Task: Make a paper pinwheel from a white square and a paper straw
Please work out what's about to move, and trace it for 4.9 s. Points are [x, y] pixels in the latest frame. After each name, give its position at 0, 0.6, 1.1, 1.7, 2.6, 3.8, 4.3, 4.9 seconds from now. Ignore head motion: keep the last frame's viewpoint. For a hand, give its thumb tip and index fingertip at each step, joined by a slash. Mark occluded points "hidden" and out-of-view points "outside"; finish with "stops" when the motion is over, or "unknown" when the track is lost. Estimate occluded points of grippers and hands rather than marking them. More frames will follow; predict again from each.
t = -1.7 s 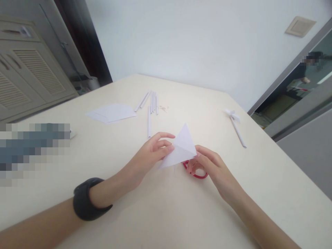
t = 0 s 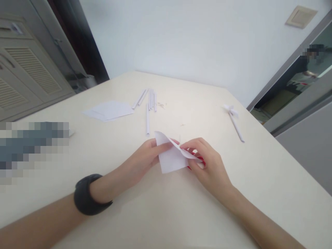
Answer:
white folded paper square: [174, 155] [174, 152] [176, 155] [186, 154] [189, 155] [190, 162] [191, 165] [188, 154]
left hand: [174, 142]/[181, 143] [175, 150]/[177, 138] [179, 149]/[184, 149] [179, 153]/[176, 160] [180, 156]/[175, 161] [180, 162]/[180, 167] [181, 164]/[181, 170] [178, 158]/[176, 162]
right hand: [194, 158]/[182, 151] [193, 165]/[179, 150] [185, 154]/[186, 152] [187, 151]/[185, 152] [190, 148]/[190, 150] [184, 154]/[183, 154] [194, 144]/[189, 148] [192, 145]/[193, 152]

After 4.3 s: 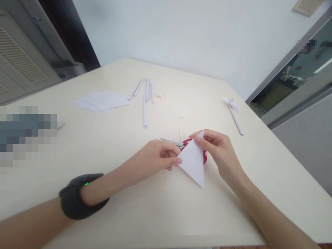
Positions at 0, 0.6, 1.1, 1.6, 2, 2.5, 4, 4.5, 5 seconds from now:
white folded paper square: [193, 160] [190, 148] [183, 157] [179, 150] [177, 145] [180, 146] [179, 161] [179, 158] [176, 165]
left hand: [183, 159]/[182, 164] [180, 152]/[177, 157] [180, 154]/[183, 155] [181, 149]/[185, 145] [180, 146]/[183, 146] [182, 142]/[186, 149] [174, 139]/[181, 142] [175, 137]/[181, 142] [180, 141]/[181, 149]
right hand: [197, 137]/[191, 142] [194, 139]/[195, 146] [184, 152]/[185, 148] [185, 150]/[185, 154] [188, 147]/[187, 154] [189, 147]/[189, 149] [184, 150]/[188, 159] [185, 150]/[187, 158] [184, 153]/[184, 158]

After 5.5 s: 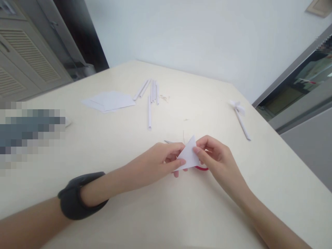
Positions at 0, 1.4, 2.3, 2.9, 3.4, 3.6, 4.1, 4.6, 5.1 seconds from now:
white folded paper square: [189, 156] [191, 147] [191, 149] [201, 152] [188, 152] [192, 143] [197, 152] [198, 156] [195, 160]
left hand: [185, 160]/[188, 166] [183, 155]/[186, 158] [187, 158]/[186, 164] [188, 152]/[182, 160] [183, 141]/[177, 148] [187, 153]/[186, 154] [186, 155]/[182, 163] [184, 160]/[180, 167] [185, 160]/[182, 167]
right hand: [194, 148]/[197, 154] [191, 156]/[189, 162] [190, 158]/[186, 165] [191, 159]/[190, 168] [192, 154]/[198, 165] [197, 148]/[196, 158] [190, 151]/[190, 152] [188, 156]/[186, 158] [195, 149]/[196, 153]

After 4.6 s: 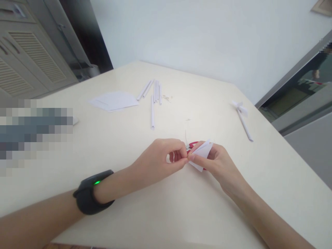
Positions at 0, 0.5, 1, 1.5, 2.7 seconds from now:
white folded paper square: [200, 155] [197, 159] [194, 155] stops
left hand: [186, 158]/[183, 165] [187, 159]/[184, 165] [185, 151]/[185, 157] [185, 151]/[189, 154] [185, 152]/[188, 157]
right hand: [190, 155]/[189, 157] [197, 148]/[199, 152] [200, 144]/[201, 147] [197, 149]/[196, 149] [199, 150]/[199, 153]

